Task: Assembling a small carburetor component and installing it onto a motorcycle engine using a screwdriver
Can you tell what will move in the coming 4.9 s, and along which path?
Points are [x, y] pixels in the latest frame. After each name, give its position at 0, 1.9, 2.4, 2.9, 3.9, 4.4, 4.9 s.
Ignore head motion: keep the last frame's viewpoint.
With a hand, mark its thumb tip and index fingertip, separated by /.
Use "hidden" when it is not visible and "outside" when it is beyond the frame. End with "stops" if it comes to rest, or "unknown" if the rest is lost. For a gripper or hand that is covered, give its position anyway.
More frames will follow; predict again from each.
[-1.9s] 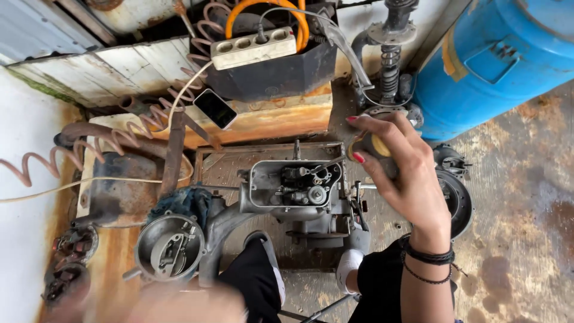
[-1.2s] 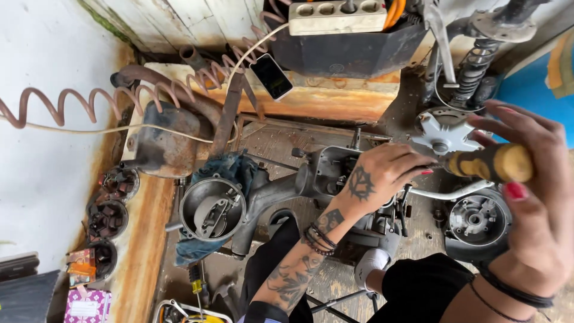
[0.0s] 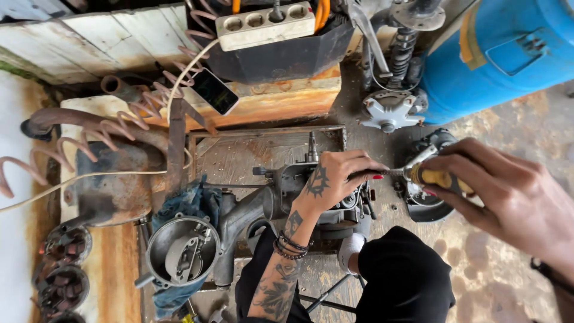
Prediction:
yellow and black handled screwdriver: [423, 175] hidden hidden hidden [423, 148] [432, 153] [431, 152]
left hand: [380, 176]/[387, 165] [319, 203]/[316, 198] [319, 243]/[312, 239] [296, 278]/[283, 279] [383, 164]/[379, 157] stops

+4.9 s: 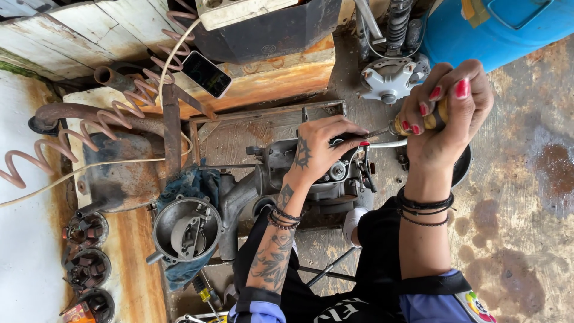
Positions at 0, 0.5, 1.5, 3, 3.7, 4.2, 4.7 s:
yellow and black handled screwdriver: [404, 126] [398, 121] [405, 142] [398, 134] [403, 132] [404, 131] [399, 135]
left hand: [367, 141]/[365, 134] [363, 141]/[363, 133] [350, 154]/[349, 138] [351, 149]/[344, 141] [350, 150]/[345, 141] [351, 150]/[344, 143] [352, 150]/[349, 140]
right hand: [459, 84]/[443, 101] [440, 115]/[407, 105] [423, 146]/[417, 136] [404, 151]/[425, 131] [413, 149]/[421, 123] [414, 146]/[424, 123] [404, 152]/[421, 126]

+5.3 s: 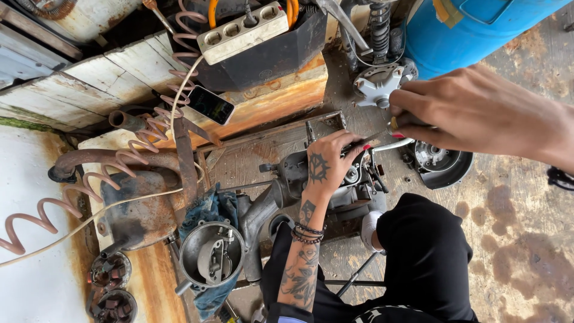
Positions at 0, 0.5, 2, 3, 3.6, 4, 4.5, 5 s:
right hand: [400, 134]/[418, 120] [396, 132]/[410, 115] [402, 127]/[433, 106] [430, 106]/[396, 98] [399, 101]/[426, 90] [401, 144]/[398, 107] [394, 133]/[376, 105] [398, 126]/[423, 99]

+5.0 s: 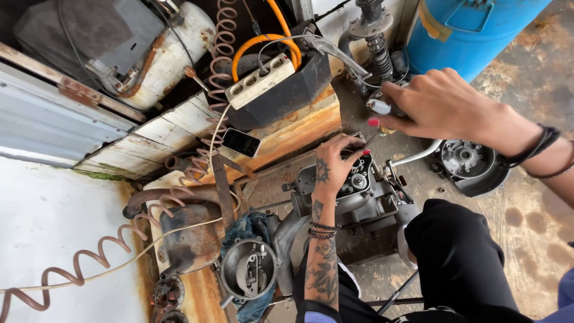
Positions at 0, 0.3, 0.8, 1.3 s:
right hand: [380, 127]/[399, 103] [374, 129]/[386, 115] [383, 130]/[387, 108] [386, 135]/[381, 116]

